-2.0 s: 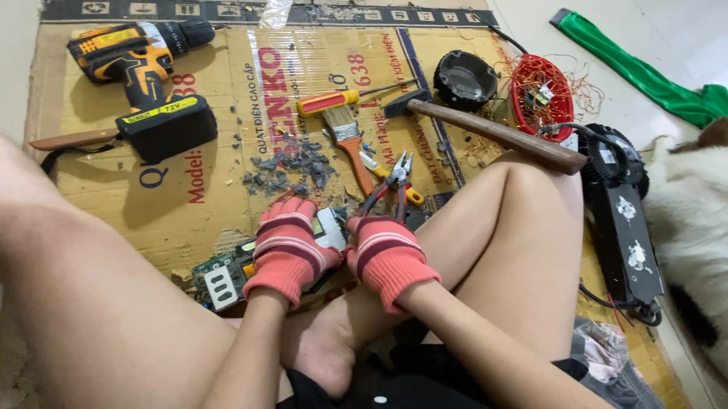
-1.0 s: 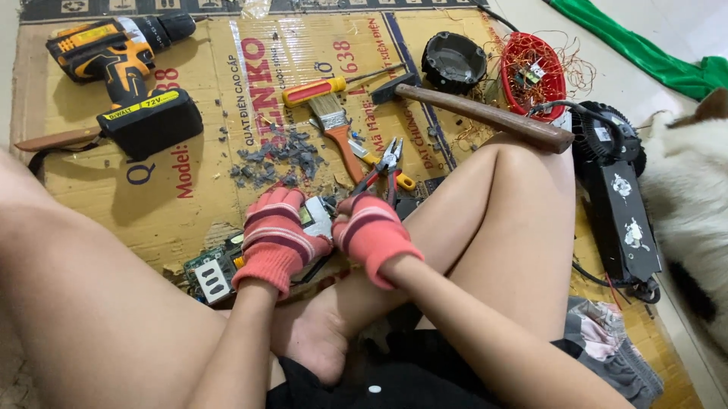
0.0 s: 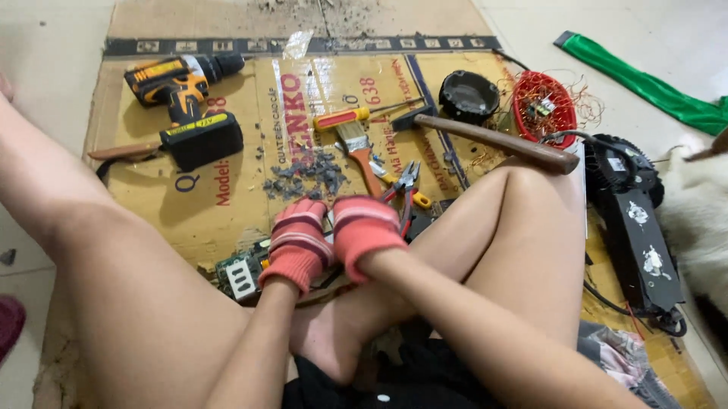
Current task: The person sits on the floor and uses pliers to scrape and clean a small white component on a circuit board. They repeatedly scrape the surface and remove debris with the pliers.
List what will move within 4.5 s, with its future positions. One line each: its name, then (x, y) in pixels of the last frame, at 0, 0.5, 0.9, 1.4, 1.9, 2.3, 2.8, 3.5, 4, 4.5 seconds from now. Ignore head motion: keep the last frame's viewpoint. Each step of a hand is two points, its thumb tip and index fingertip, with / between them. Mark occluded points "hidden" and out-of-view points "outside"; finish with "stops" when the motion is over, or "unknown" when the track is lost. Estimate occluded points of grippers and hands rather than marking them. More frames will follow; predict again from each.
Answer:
green circuit board: (257, 264) (266, 255) (266, 255) (267, 252) (262, 258) (259, 254) (257, 254) (307, 235) (319, 235) (322, 231)
wooden-handled screwdriver: hidden (369, 191) hidden hidden hidden hidden (336, 176) (340, 168) stops
left hand: (344, 252)/(322, 217) (345, 251)/(325, 215) (346, 248)/(324, 212) (346, 247)/(324, 212) (346, 249)/(323, 212) (345, 246)/(323, 212) (344, 232)/(319, 211) (324, 259)/(308, 218) (328, 257)/(305, 211) (332, 261)/(306, 208)
right hand: (349, 218)/(348, 226) (384, 200)/(383, 208) (382, 216)/(381, 222) (383, 222)/(384, 227) (374, 222)/(377, 226) (371, 232)/(376, 236) (335, 215)/(353, 186) (402, 195)/(415, 201) (361, 189)/(377, 202) (386, 166)/(397, 190)

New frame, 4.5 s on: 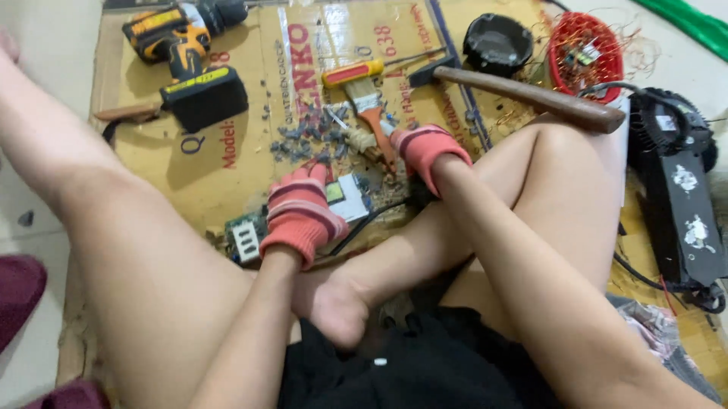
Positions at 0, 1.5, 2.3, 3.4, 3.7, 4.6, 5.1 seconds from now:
red and black pliers: hidden (380, 167) (379, 161) (377, 177) (380, 189) (398, 207) (393, 208)
green circuit board: (330, 204) (314, 194) (311, 189) (312, 198) (313, 200) (331, 204) (330, 209)
left hand: (340, 234)/(314, 181) (342, 221)/(311, 168) (342, 220)/(309, 165) (344, 221)/(310, 163) (342, 223)/(310, 167) (354, 236)/(336, 159) (354, 232)/(329, 170)
right hand: (395, 134)/(408, 160) (399, 209)/(412, 189) (402, 216)/(411, 180) (400, 237)/(399, 204) (407, 255)/(386, 223) (404, 247)/(388, 228) (403, 243)/(393, 236)

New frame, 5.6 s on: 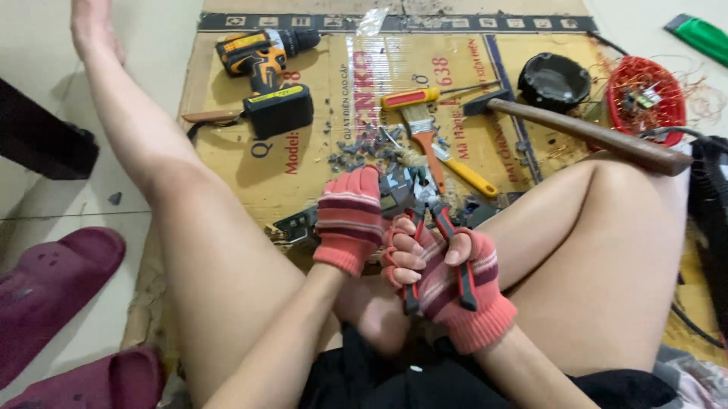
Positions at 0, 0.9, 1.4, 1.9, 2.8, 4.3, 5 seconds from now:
red and black pliers: (432, 222) (482, 210) (457, 213) (446, 204) (435, 231) stops
green circuit board: (381, 200) (342, 194) stops
yellow-handled knife: (453, 165) (453, 165) (453, 165) (453, 165) hidden (398, 179) (405, 174)
small copper-wound coil component: hidden (443, 142) (425, 161) (345, 165) (375, 187) (389, 189) (399, 186)
left hand: (404, 237)/(377, 177) (400, 143)/(414, 143) (424, 165)/(425, 153) (334, 157)/(341, 155) (362, 178)/(369, 179) (390, 186)/(387, 172) (402, 183)/(392, 169)
right hand: (460, 259)/(416, 225) (463, 273)/(416, 224) (440, 276)/(393, 235) (427, 248)/(415, 229) (446, 149)/(449, 147) (408, 202)/(407, 174) (412, 204)/(408, 181)

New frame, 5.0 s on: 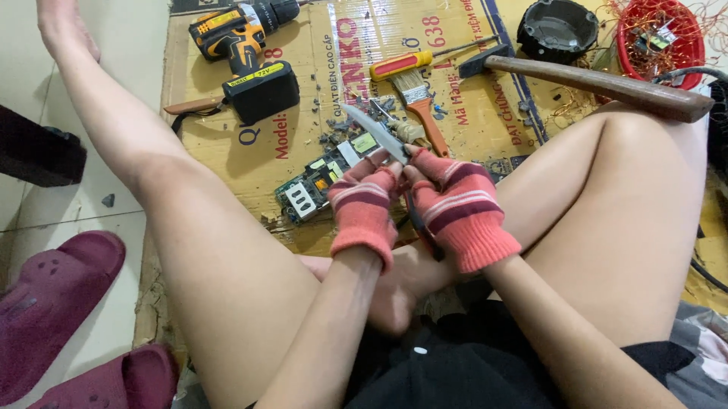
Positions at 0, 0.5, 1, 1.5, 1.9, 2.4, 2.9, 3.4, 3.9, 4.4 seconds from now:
red and black pliers: (416, 214) (416, 214) (416, 214) (416, 214) (416, 214) (416, 214) (416, 214) (416, 214) (416, 214) (431, 165)
green circuit board: (330, 173) (330, 173) (330, 173) (330, 173) (330, 173) (330, 173) (330, 173) (330, 173) (346, 160) (346, 163)
yellow-handled knife: (398, 150) (436, 134) (398, 152) (400, 149) (442, 138) (442, 140) (545, 129) (522, 112) (468, 107) (468, 107)
small copper-wound coil component: (395, 162) (402, 149) (390, 159) (395, 160) (409, 149) (417, 153) hidden hidden hidden hidden
left hand: (396, 160)/(386, 146) (396, 152)/(386, 139) (394, 152)/(383, 139) (400, 150)/(389, 135) (405, 150)/(398, 132) (416, 155)/(410, 133) (406, 148)/(398, 123) (375, 156)/(370, 130) (344, 160)/(327, 138) (364, 184)/(338, 142)
right hand: (408, 181)/(402, 157) (433, 153)/(442, 117) (402, 175)/(402, 141) (409, 168)/(407, 140) (424, 150)/(415, 151) (422, 156)/(419, 156) (562, 54)/(558, 72) (505, 107)/(511, 107) (430, 152)/(450, 135) (410, 186)/(436, 157)

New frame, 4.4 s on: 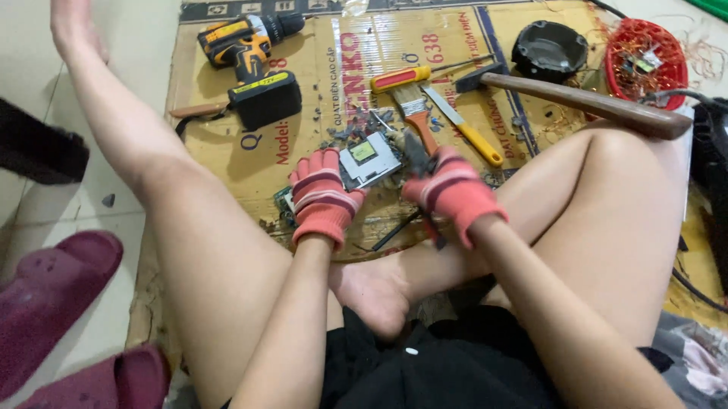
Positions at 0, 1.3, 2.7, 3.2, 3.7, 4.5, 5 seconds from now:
red and black pliers: (424, 176) (460, 145) stops
green circuit board: (344, 173) (336, 177) (321, 193) (309, 200) (309, 206) (308, 206) (315, 208)
wooden-handled screwdriver: (395, 134) (418, 177) (426, 162) (411, 174) (417, 199) (410, 173) (405, 157)
left hand: (359, 193)/(334, 152) (361, 194)/(329, 155) (393, 198)/(376, 154) (389, 201)/(370, 153) (389, 204)/(368, 158) (390, 204)/(366, 160) (389, 209)/(373, 171)
right hand: (404, 195)/(429, 167) (426, 178)/(429, 166) (417, 181)/(423, 154) (411, 188)/(418, 165) (431, 209)/(428, 195) (426, 188)/(424, 200) (424, 186)/(428, 191)

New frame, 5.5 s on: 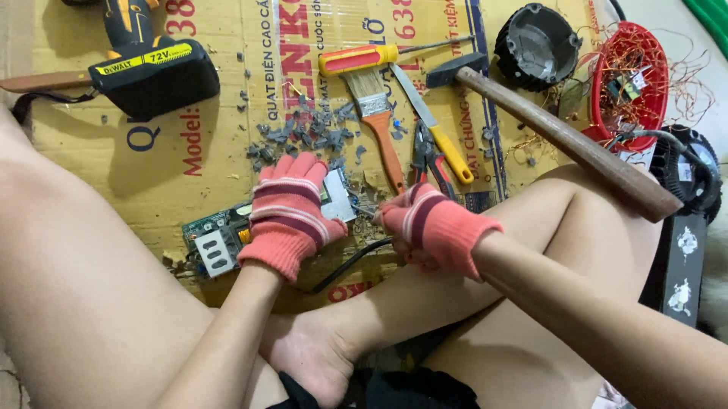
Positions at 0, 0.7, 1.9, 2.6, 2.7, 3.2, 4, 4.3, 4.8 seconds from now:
green circuit board: (248, 227) (249, 215) (251, 211) (247, 201) (245, 200) (243, 203) (258, 202) (257, 195) (258, 194)
wooden-handled screwdriver: (383, 217) (369, 219) (368, 212) (368, 214) (368, 215) (362, 211) (374, 201) stops
left hand: (340, 225)/(322, 169) (344, 212)/(323, 152) (351, 210)/(324, 158) (347, 210)/(322, 151) (348, 210)/(323, 151) (344, 206)/(318, 150) (374, 188)/(369, 164) (367, 175)/(360, 167) (368, 170)/(358, 168)
right hand: (386, 221)/(381, 222) (380, 241)/(384, 234) (373, 223)/(380, 215) (372, 222)/(378, 212) (374, 223)/(380, 213) (371, 225)/(376, 215) (362, 215)/(371, 192) stops

